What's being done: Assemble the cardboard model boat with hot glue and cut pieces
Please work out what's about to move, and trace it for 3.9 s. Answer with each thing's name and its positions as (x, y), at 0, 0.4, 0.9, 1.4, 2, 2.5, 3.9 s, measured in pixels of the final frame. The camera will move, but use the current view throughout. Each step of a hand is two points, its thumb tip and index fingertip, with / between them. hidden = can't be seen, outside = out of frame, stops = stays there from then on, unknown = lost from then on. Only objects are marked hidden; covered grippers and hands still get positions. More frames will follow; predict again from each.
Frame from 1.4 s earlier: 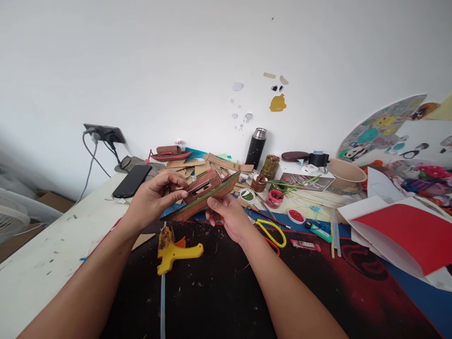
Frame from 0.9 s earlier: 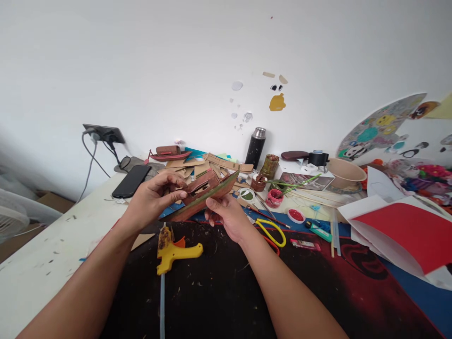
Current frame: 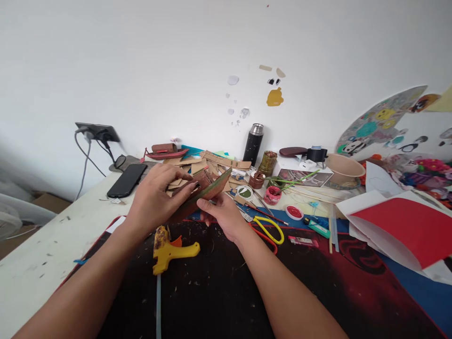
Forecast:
brown cardboard model boat with red-trimmed cabin: (200, 193) (201, 193) (201, 192) (201, 192) (200, 192) (196, 196) (191, 200)
left hand: (191, 181)/(190, 183) (191, 182)/(190, 187) (191, 182)/(190, 188) (191, 182)/(190, 188) (193, 183)/(191, 183) (186, 190)/(192, 177) unknown

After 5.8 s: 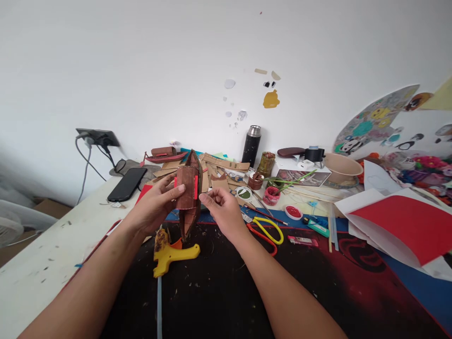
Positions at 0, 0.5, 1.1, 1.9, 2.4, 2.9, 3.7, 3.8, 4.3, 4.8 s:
brown cardboard model boat with red-trimmed cabin: (189, 193) (190, 193) (190, 193) (189, 193) (192, 197) (188, 188) (187, 186) (188, 186) stops
left hand: (190, 185)/(187, 174) (191, 186)/(189, 175) (191, 186)/(190, 174) (189, 185)/(188, 175) (192, 187)/(194, 176) (185, 180)/(187, 172) (168, 167)/(183, 174) (168, 167)/(181, 176) (178, 177)/(191, 178) (174, 174)/(188, 178)
right hand: (199, 193)/(207, 201) (196, 196)/(206, 205) (195, 197)/(206, 204) (198, 193)/(206, 204) (208, 186)/(211, 201) (207, 185)/(207, 198) (189, 205)/(191, 208) (190, 204)/(192, 207) (191, 202)/(194, 209) (194, 200)/(201, 210)

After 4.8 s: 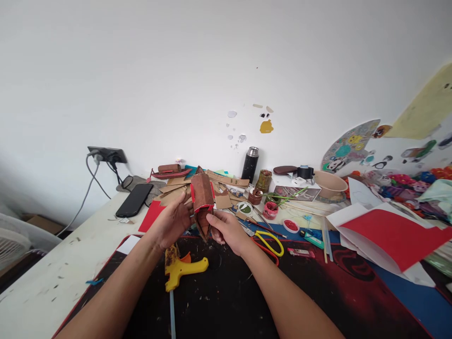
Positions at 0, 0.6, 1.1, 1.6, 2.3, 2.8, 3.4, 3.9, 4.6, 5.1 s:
brown cardboard model boat with red-trimmed cabin: (202, 200) (201, 201) (199, 202) (197, 203) (201, 206) (201, 205) (203, 205) (198, 208) (204, 210) (205, 210)
left hand: (190, 191)/(200, 195) (198, 199)/(203, 194) (201, 200)/(203, 193) (194, 195)/(200, 194) (200, 198)/(204, 200) (201, 198)/(206, 197) (206, 204)/(208, 200) (200, 199)/(202, 204) (210, 208)/(209, 199) (212, 210)/(210, 199)
right hand: (206, 214)/(210, 224) (204, 217)/(205, 224) (206, 214)/(207, 224) (209, 209)/(212, 223) (213, 205)/(216, 218) (207, 211)/(215, 225) (206, 211)/(214, 224) (201, 217)/(209, 229) (214, 202)/(219, 217) (213, 204)/(219, 218)

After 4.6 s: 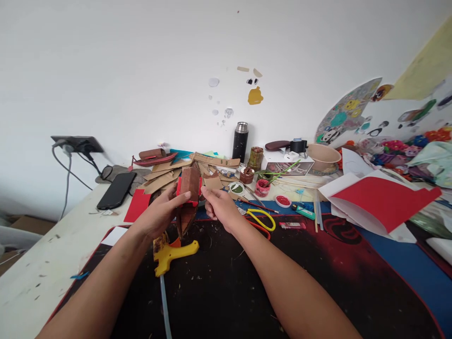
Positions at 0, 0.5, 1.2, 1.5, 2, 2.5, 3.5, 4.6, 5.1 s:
left hand: (194, 191)/(195, 182) (196, 193)/(196, 182) (198, 193)/(196, 184) (200, 196)/(199, 184) (200, 196)/(199, 185) (190, 187)/(192, 182) (173, 176)/(187, 180) (172, 176)/(189, 183) (170, 177)/(189, 180)
right hand: (199, 184)/(207, 200) (198, 187)/(207, 201) (201, 184)/(208, 198) (203, 182)/(211, 198) (204, 181)/(212, 197) (206, 179)/(211, 197) (189, 196)/(196, 208) (188, 198)/(196, 210) (187, 200)/(194, 212)

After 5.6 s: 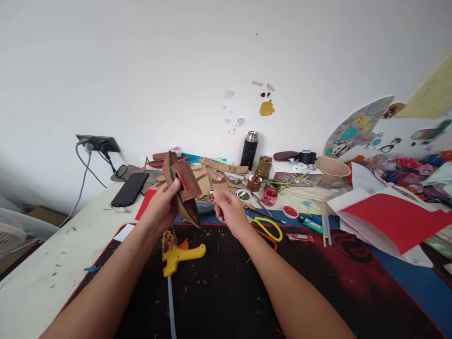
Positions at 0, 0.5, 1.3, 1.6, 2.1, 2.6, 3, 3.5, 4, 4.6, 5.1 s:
brown cardboard model boat with red-trimmed cabin: (182, 187) (192, 192) (194, 193) (193, 193) (195, 193) (195, 193) (195, 193) (198, 194) (188, 193) (185, 193) (190, 196)
left hand: (183, 178)/(188, 179) (199, 192)/(189, 183) (200, 193)/(190, 183) (200, 193)/(190, 182) (204, 194)/(192, 184) (204, 194)/(192, 185) (205, 194)/(193, 185) (208, 197)/(196, 188) (182, 180)/(192, 178) (181, 180)/(197, 183) (184, 183)/(200, 188)
right hand: (213, 188)/(213, 202) (202, 199)/(207, 200) (202, 200)/(207, 199) (202, 199)/(207, 200) (204, 197)/(207, 201) (204, 196)/(208, 201) (204, 195)/(208, 200) (207, 193)/(209, 198) (218, 185)/(219, 197) (211, 190)/(212, 201) unknown

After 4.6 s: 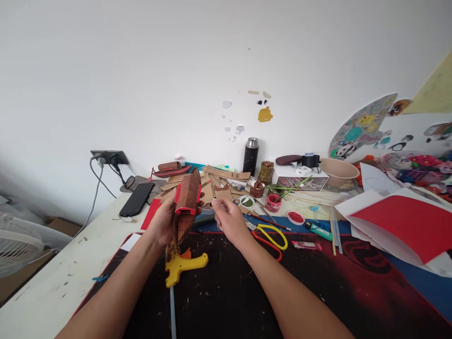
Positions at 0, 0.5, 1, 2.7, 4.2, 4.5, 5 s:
brown cardboard model boat with red-trimmed cabin: (186, 202) (192, 204) (181, 195) (190, 199) (199, 206) (196, 202) (176, 194)
left hand: (183, 189)/(199, 191) (186, 192)/(202, 196) (179, 191)/(192, 185) (181, 191)/(196, 189) (191, 197)/(205, 197) (189, 196)/(200, 192) (177, 194)/(186, 179)

